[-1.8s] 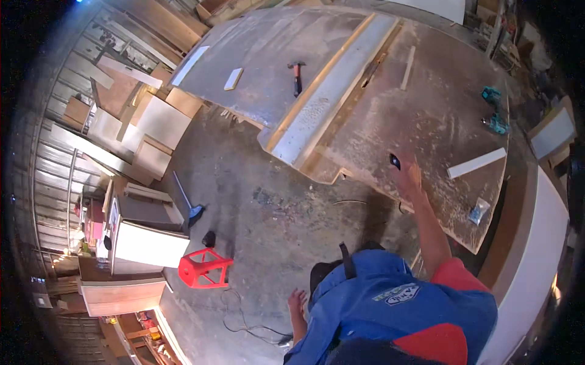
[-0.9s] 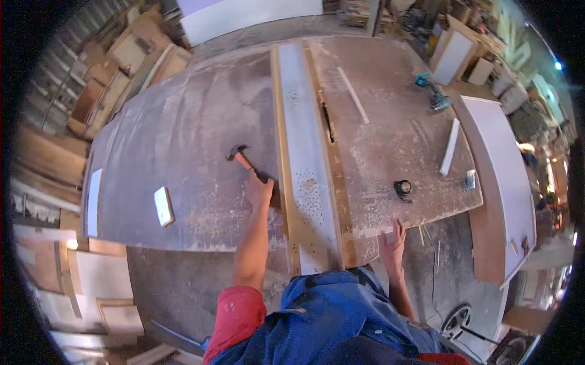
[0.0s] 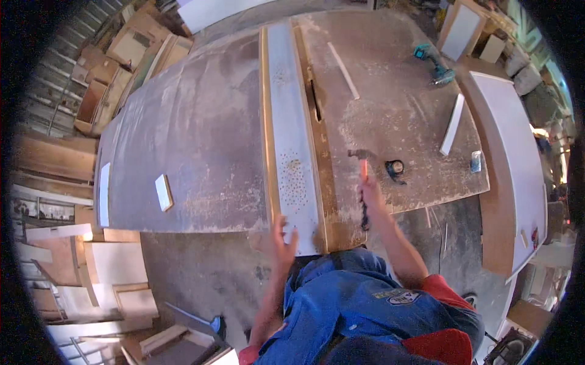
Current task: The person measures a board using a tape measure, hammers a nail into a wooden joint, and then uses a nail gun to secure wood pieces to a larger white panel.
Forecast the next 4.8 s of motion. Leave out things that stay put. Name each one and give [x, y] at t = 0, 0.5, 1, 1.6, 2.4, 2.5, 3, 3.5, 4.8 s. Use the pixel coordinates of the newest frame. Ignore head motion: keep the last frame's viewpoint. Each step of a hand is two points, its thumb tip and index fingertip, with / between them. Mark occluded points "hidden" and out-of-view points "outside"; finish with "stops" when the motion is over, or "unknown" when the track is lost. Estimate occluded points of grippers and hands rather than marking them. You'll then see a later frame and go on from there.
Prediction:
black tape measure with yellow blade: [395, 168] [395, 168] [395, 168] [395, 168] [434, 288] [442, 295] [468, 275] [471, 331] [497, 320]
long wooden saw fence with white top: [291, 137] [290, 137] [287, 141] [284, 139] [364, 161] stops
left hand: [296, 230]/[281, 215] [264, 228]/[258, 227] [270, 225]/[264, 228] [258, 219]/[259, 220] [349, 195]/[349, 180] [389, 205]/[391, 193] [450, 252]/[448, 253] [488, 169]/[489, 163] [460, 271]/[458, 270]
right hand: [358, 182]/[360, 184] [363, 229]/[369, 219] [353, 225]/[369, 215] [372, 192]/[379, 180] [413, 279]/[420, 279] [424, 286]/[426, 285] [447, 266]/[452, 265] [441, 327]/[446, 323] [488, 324]/[489, 320]

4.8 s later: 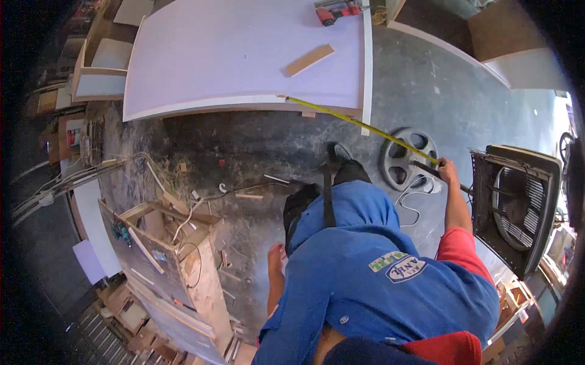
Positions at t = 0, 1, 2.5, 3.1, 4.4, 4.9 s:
black tape measure with yellow blade: [441, 164] [405, 114] [399, 114] [403, 134] [185, 293] [172, 288]
left hand: [278, 244]/[279, 243] [283, 273]/[276, 267] [282, 260]/[277, 257] [294, 261]/[289, 258] [287, 296]/[288, 293] [250, 325]/[252, 323]
right hand: [440, 167]/[438, 160] [406, 118]/[402, 112] [399, 120]/[396, 113] [398, 131]/[401, 133] [188, 292]/[181, 292] [178, 303]/[176, 302]

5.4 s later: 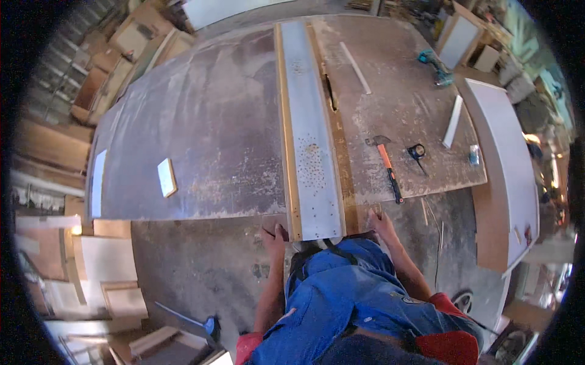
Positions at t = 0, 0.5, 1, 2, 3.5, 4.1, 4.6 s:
claw hammer with orange and black handle: [387, 163] [387, 163] [386, 160] [325, 150] [283, 56] [281, 59] [383, 123]
long wooden saw fence with white top: [308, 128] [296, 129] [263, 120] [270, 124] [266, 92] [261, 97] [237, 112]
left hand: [275, 225]/[261, 222] [232, 205]/[231, 198] [261, 181]/[243, 158] [283, 183]/[258, 155] [275, 193]/[254, 176] [276, 194]/[252, 180] [244, 200]/[224, 181]
right hand: [369, 214]/[371, 219] [308, 234]/[317, 224] [391, 186]/[395, 175] [320, 158]/[314, 162] [283, 56]/[280, 61] [279, 61]/[277, 68] [378, 133]/[378, 137]

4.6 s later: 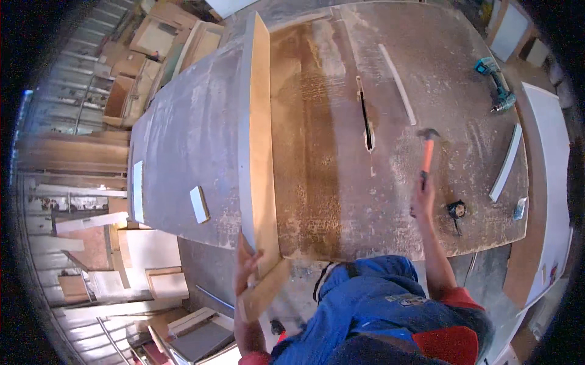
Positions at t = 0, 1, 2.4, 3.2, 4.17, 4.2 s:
black tape measure with yellow blade: [456, 210] [456, 210] [456, 210] [416, 233] [437, 132] [436, 132]
claw hammer with orange and black handle: [426, 166] [447, 181] stops
long wooden saw fence with white top: [258, 151] [284, 165] [254, 154] stops
left hand: [265, 255]/[247, 232] [258, 258]/[257, 257] [224, 248]/[216, 246] [381, 233]/[383, 224] [263, 211]/[251, 209] [259, 225]/[248, 224]
right hand: [418, 176]/[419, 178] [348, 271]/[347, 280] [415, 229]/[421, 221] [408, 239]/[411, 221] [437, 136]/[435, 127] [435, 136]/[433, 126]

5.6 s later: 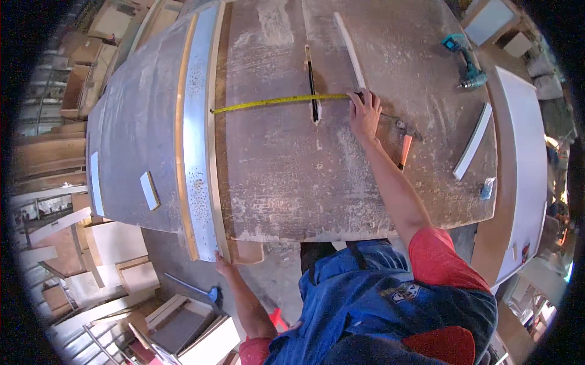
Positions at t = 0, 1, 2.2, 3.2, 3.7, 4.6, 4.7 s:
black tape measure with yellow blade: [358, 97] [358, 94] [358, 95] [357, 96] [357, 97] [367, 154] [367, 154]
long wooden saw fence with white top: [197, 132] [191, 142] [186, 140] [190, 143] [197, 144] [207, 148] [206, 153]
left hand: [216, 250]/[217, 249] [206, 257]/[209, 250] [204, 257]/[207, 251] [208, 257]/[206, 253] [213, 253]/[206, 251] [211, 250]/[224, 252] [211, 249]/[226, 255]
right hand: [354, 104]/[352, 93] [354, 99]/[352, 89] [353, 100]/[351, 90] [354, 100]/[353, 91] [354, 97]/[354, 89] [399, 159]/[406, 151] [404, 164]/[411, 162]

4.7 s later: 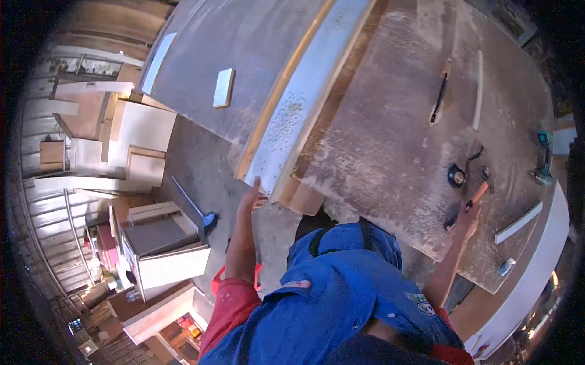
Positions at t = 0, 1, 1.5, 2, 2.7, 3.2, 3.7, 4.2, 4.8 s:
claw hammer with orange and black handle: [475, 197] [298, 167] [311, 129] [307, 122] [316, 124] [328, 74] [346, 2] outside [259, 54]
long wooden saw fence with white top: [300, 87] [303, 93] [309, 81] [311, 80] [306, 75] [320, 62] stops
left hand: [254, 176]/[262, 189] [272, 141]/[265, 117] [272, 143]/[266, 120] [271, 144]/[265, 120] [284, 115]/[278, 89] [308, 95]/[312, 76] stops
right hand: [466, 203]/[471, 205] [293, 190]/[304, 187] [307, 146]/[315, 149] [311, 139]/[319, 141] [314, 143]/[324, 145] [326, 94]/[335, 89] [349, 7]/outside [352, 12]/[353, 0] [273, 55]/[276, 49]

